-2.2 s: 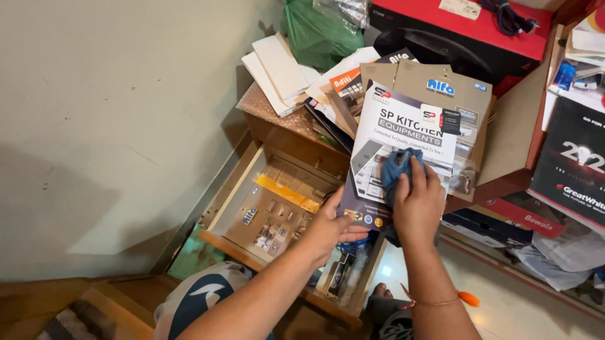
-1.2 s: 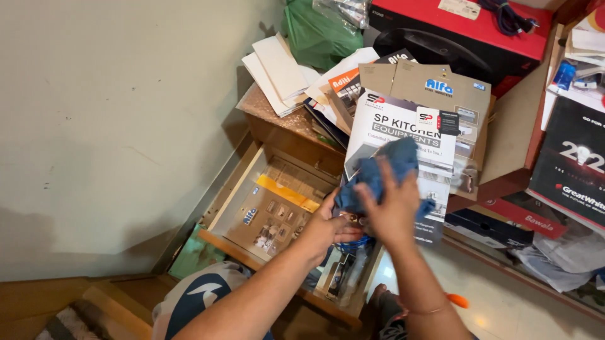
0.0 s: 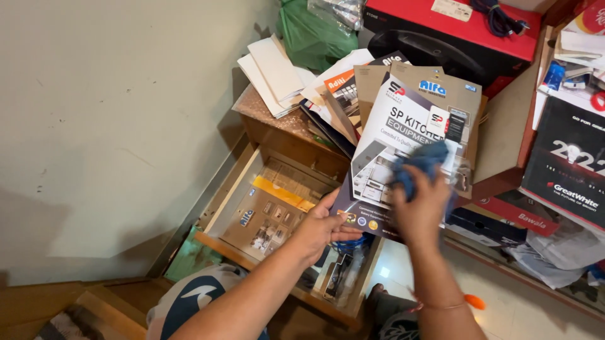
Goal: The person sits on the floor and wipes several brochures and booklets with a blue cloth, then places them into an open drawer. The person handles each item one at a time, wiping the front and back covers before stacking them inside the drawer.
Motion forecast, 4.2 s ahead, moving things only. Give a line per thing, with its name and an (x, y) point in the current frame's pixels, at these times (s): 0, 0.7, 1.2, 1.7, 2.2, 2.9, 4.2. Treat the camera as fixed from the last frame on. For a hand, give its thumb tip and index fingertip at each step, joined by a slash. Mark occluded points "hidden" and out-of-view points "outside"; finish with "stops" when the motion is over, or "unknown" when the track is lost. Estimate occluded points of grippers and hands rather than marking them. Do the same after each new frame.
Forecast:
blue cloth: (422, 170) (350, 185) (410, 171) (384, 178) (420, 177) (445, 176) (405, 172)
SP Kitchen Equipments brochure: (399, 161) (378, 122) (366, 110) (368, 137) (362, 138) (358, 130) (390, 191)
left hand: (346, 213)/(348, 187) (326, 194)/(323, 164) (319, 183)/(315, 155) (329, 190)/(326, 162) (324, 181)/(301, 147) (314, 182)/(334, 148) (347, 201)/(353, 200)
right hand: (398, 186)/(407, 167) (336, 225)/(330, 197) (389, 199)/(390, 170) (373, 206)/(367, 175) (403, 199)/(408, 177) (412, 204)/(435, 179) (386, 198)/(391, 168)

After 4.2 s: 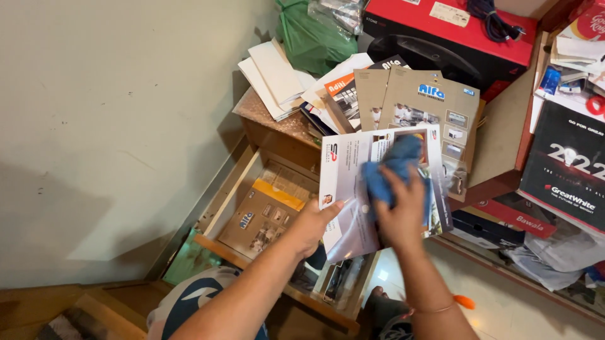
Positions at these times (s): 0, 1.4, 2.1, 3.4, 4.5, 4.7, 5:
blue cloth: (397, 173) (368, 182) (368, 169) (389, 150) (408, 161) (436, 160) (394, 164)
SP Kitchen Equipments brochure: (383, 192) (342, 147) (364, 173) (373, 174) (346, 169) (347, 164) (334, 154)
left hand: (340, 203)/(346, 202) (304, 178)/(312, 172) (329, 199)/(335, 192) (334, 208)/(339, 195) (320, 192)/(325, 183) (314, 189)/(322, 180) (307, 183)/(314, 173)
right hand: (379, 199)/(383, 169) (353, 208)/(355, 177) (373, 179)/(395, 150) (376, 185)/(377, 161) (398, 190)/(402, 171) (427, 185)/(433, 165) (378, 198)/(377, 178)

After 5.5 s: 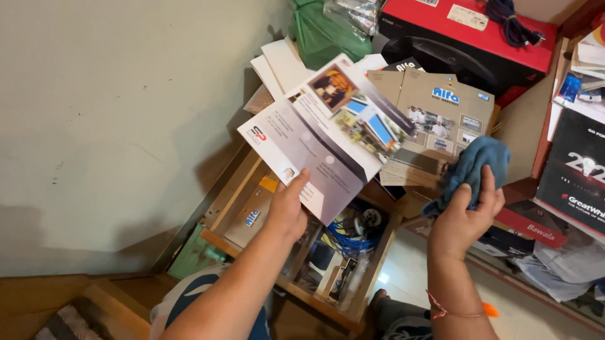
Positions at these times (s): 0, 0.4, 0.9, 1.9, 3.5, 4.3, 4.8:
blue cloth: (475, 172) (339, 181) (425, 160) (451, 148) (422, 164) (343, 223) (321, 239)
SP Kitchen Equipments brochure: (327, 138) (330, 131) (376, 170) (378, 185) (327, 106) (308, 139) (270, 221)
left hand: (306, 172)/(310, 162) (314, 174)/(321, 164) (341, 199)/(350, 190) (339, 198)/(346, 192) (289, 160)/(292, 153) (260, 179)/(237, 179) (317, 209)/(292, 190)
right hand: (466, 186)/(486, 166) (324, 231)/(317, 208) (417, 184)/(425, 159) (440, 183)/(452, 152) (418, 185)/(419, 178) (344, 192)/(348, 189) (340, 203)/(318, 189)

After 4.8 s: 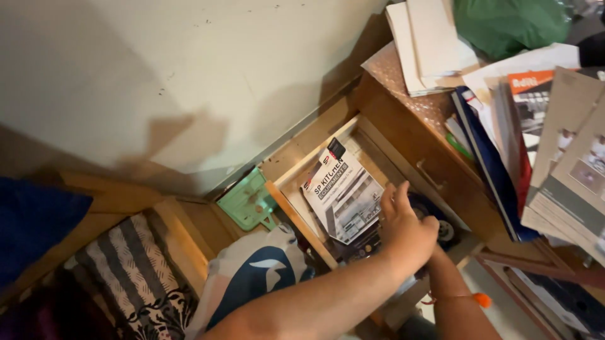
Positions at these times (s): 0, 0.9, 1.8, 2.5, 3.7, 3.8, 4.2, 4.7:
blue cloth: (406, 248) (350, 250) (428, 255) (560, 260) outside outside outside outside
SP Kitchen Equipments brochure: (347, 200) (335, 197) stops
tan Alfa brochure: (597, 175) (597, 175) (597, 175) (597, 175) (462, 220) (448, 231) (427, 200) (444, 323)
left hand: (429, 220)/(401, 184) (419, 238)/(405, 216) (455, 214)/(448, 194) (471, 225)/(477, 218) (462, 328)/(469, 281) (452, 331)/(463, 289) (383, 294)/(422, 260) outside
right hand: (445, 219)/(423, 192) (400, 265)/(388, 236) (438, 221)/(435, 217) outside outside outside outside outside

